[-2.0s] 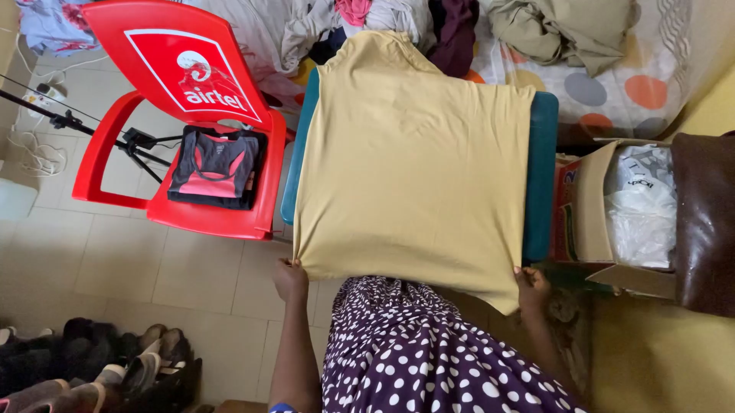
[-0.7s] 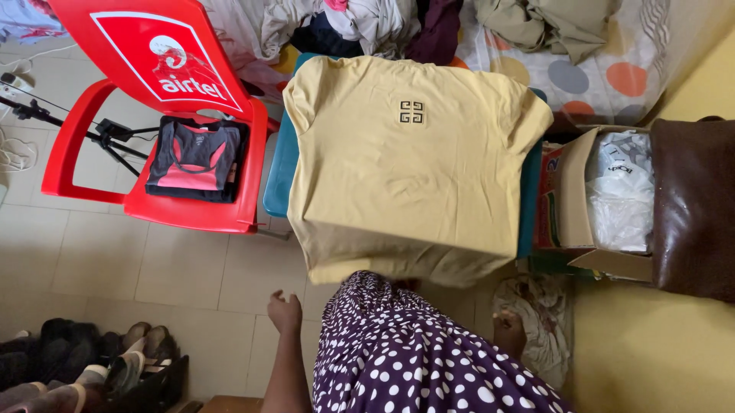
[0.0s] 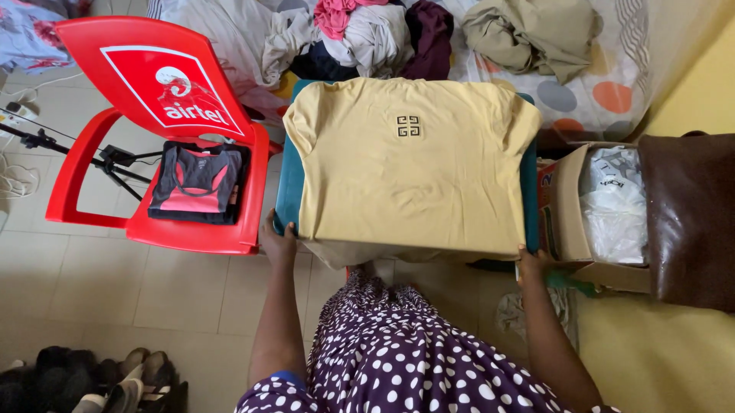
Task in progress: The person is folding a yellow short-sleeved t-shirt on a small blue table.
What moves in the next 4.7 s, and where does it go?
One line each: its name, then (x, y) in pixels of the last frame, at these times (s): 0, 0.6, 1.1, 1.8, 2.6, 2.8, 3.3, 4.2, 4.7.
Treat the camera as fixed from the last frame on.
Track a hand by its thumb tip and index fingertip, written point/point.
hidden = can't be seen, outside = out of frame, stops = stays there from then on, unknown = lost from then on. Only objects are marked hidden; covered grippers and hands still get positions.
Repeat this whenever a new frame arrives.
yellow short-sleeved t-shirt: (410, 169) (410, 174) (408, 162) (409, 154) (410, 147) (409, 147) (411, 135) (408, 174) (406, 192)
left hand: (293, 225)/(272, 209) (402, 230)/(397, 204) (363, 197)/(364, 166) (361, 163)/(354, 136) (385, 125)/(382, 99) (360, 113)/(355, 94) (322, 153)/(305, 133) (309, 234)/(306, 243) (314, 179)/(318, 187)
right hand: (520, 246)/(523, 250) (408, 234)/(409, 211) (430, 194)/(448, 168) (451, 176)/(459, 151) (409, 133)/(406, 100) (439, 120)/(456, 98) (484, 176)/(508, 162) (487, 202)/(500, 181) (386, 162)/(383, 145)

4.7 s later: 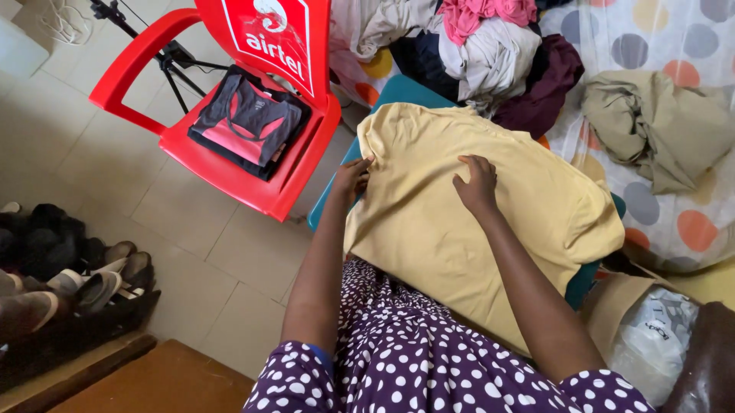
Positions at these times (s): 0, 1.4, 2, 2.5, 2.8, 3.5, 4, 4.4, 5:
yellow short-sleeved t-shirt: (462, 220) (464, 187) (468, 182) (454, 190) (453, 185) (465, 189) (471, 190) (462, 196) (454, 192)
left hand: (372, 158)/(370, 167) (341, 98)/(334, 99) (320, 112)/(324, 119) (333, 114)/(325, 116) (346, 129)/(330, 111) (346, 123)/(342, 124) (352, 157)/(340, 149) (342, 167)/(341, 172) (400, 154)/(396, 135)
right hand: (454, 177)/(459, 158) (394, 147)/(404, 121) (408, 104)/(419, 82) (423, 99)/(428, 94) (427, 94)/(428, 84) (370, 137)/(370, 138) (378, 134)/(374, 119) (381, 124)/(379, 103) (380, 128)/(379, 117)

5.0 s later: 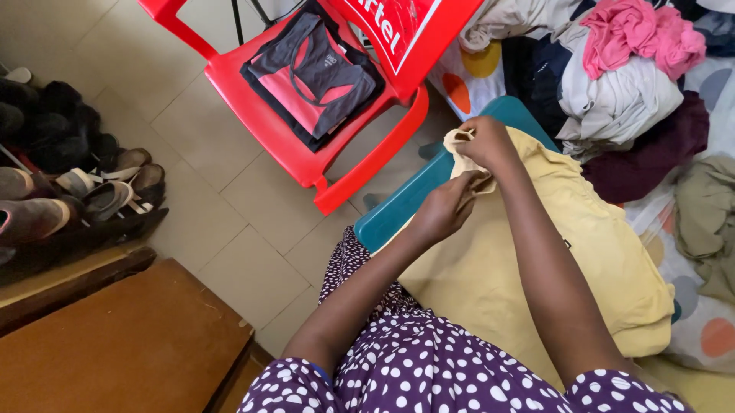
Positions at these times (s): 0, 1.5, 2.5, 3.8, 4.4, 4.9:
yellow short-sleeved t-shirt: (511, 262) (518, 272) (523, 290) (534, 290) (532, 271) (546, 288)
left hand: (474, 202)/(480, 181) (379, 282)/(377, 268) (393, 309)/(397, 304) (431, 258)/(434, 239) (433, 256)/(432, 247) (435, 264)/(430, 249)
right hand: (456, 148)/(459, 134) (528, 127)/(505, 119) (588, 267)/(568, 248) (543, 192)/(560, 175) (556, 153)/(567, 156) (615, 251)/(617, 263)

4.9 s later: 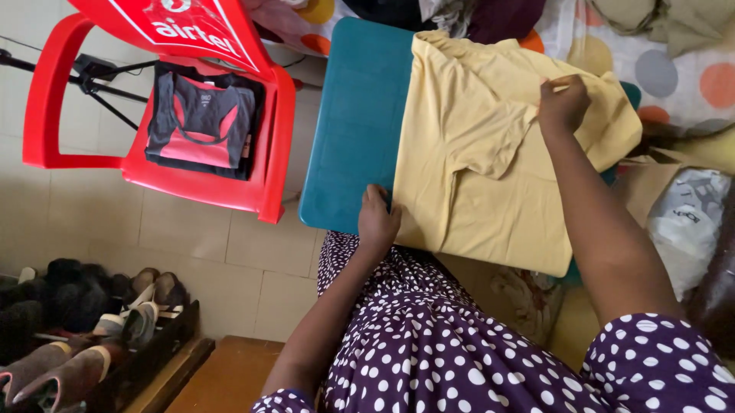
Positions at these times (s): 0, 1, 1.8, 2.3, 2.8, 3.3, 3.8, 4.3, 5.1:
yellow short-sleeved t-shirt: (505, 155) (498, 163) (512, 172) (501, 154) (507, 147) (502, 135) (498, 135) stops
left hand: (401, 207)/(387, 198) (426, 252)/(417, 245) (447, 267)/(439, 268) (435, 244)/(433, 218) (428, 193)/(426, 166) (420, 88)/(428, 57) (436, 47)/(428, 9) (445, 24)/(442, 12) (368, 109)/(374, 101)
right hand: (543, 78)/(552, 87) (497, 108)/(496, 95) (552, 99)/(545, 76) (496, 156)/(507, 126) (432, 199)/(433, 171) (431, 113)/(436, 81) (388, 199)/(391, 167) (385, 229)/(384, 200) (388, 223)/(385, 195)

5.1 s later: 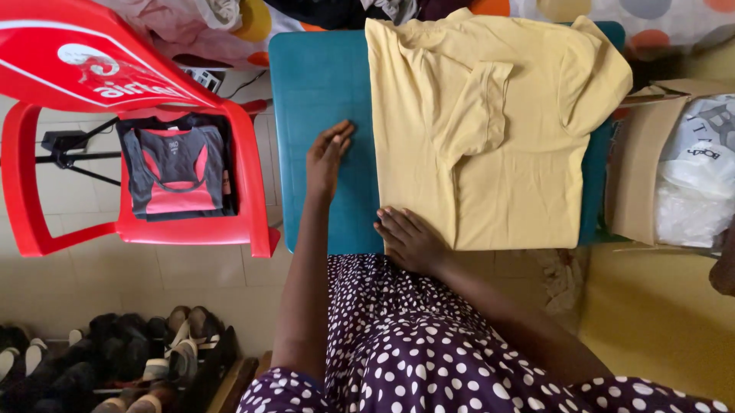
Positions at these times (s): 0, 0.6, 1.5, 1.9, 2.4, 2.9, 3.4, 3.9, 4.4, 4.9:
yellow short-sleeved t-shirt: (482, 135) (468, 128) (478, 141) (479, 143) (479, 139) (476, 141) (477, 141) (477, 145) stops
left hand: (337, 136)/(342, 123) (375, 236)/(358, 230) (392, 246)/(383, 237) (371, 225)/(380, 245) (368, 234)/(387, 234) (365, 232)/(384, 242) (364, 232)/(376, 249) (368, 236)/(384, 236) (372, 236)/(382, 251) (398, 244)/(397, 248)
right hand: (388, 249)/(377, 222) (443, 252)/(444, 238) (436, 250)/(439, 251) (428, 253)/(430, 233) (407, 242)/(409, 228) (404, 253)/(418, 237) (409, 244)/(407, 236) (406, 251)/(402, 235) (436, 246)/(434, 243) (441, 243)/(440, 233)

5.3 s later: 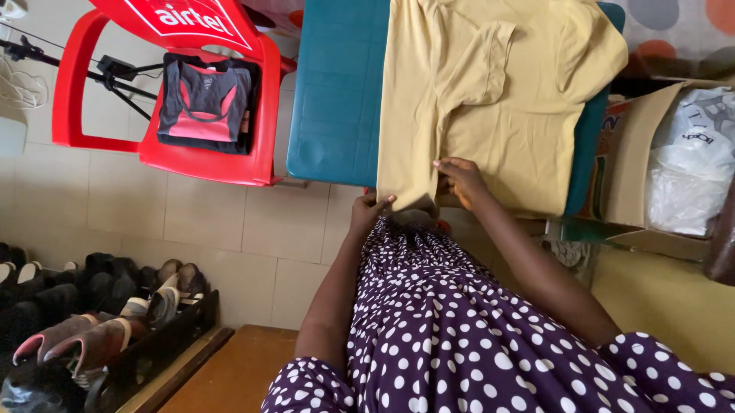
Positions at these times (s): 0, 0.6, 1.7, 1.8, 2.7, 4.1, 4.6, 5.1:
yellow short-sleeved t-shirt: (482, 103) (481, 104) (467, 92) (467, 99) (467, 87) (462, 100) (465, 105) (466, 106)
left hand: (393, 198)/(391, 204) (385, 205)/(366, 197) (427, 107)/(420, 80) (424, 78)/(424, 49) (424, 1)/outside (421, 49)/(425, 10) (413, 28)/(406, 21) (423, 28)/(416, 1)
right hand: (436, 162)/(435, 161) (465, 115)/(460, 129) (475, 84)/(482, 82) (479, 86)/(484, 81) (489, 84)/(491, 82) (483, 90)/(490, 83) stops

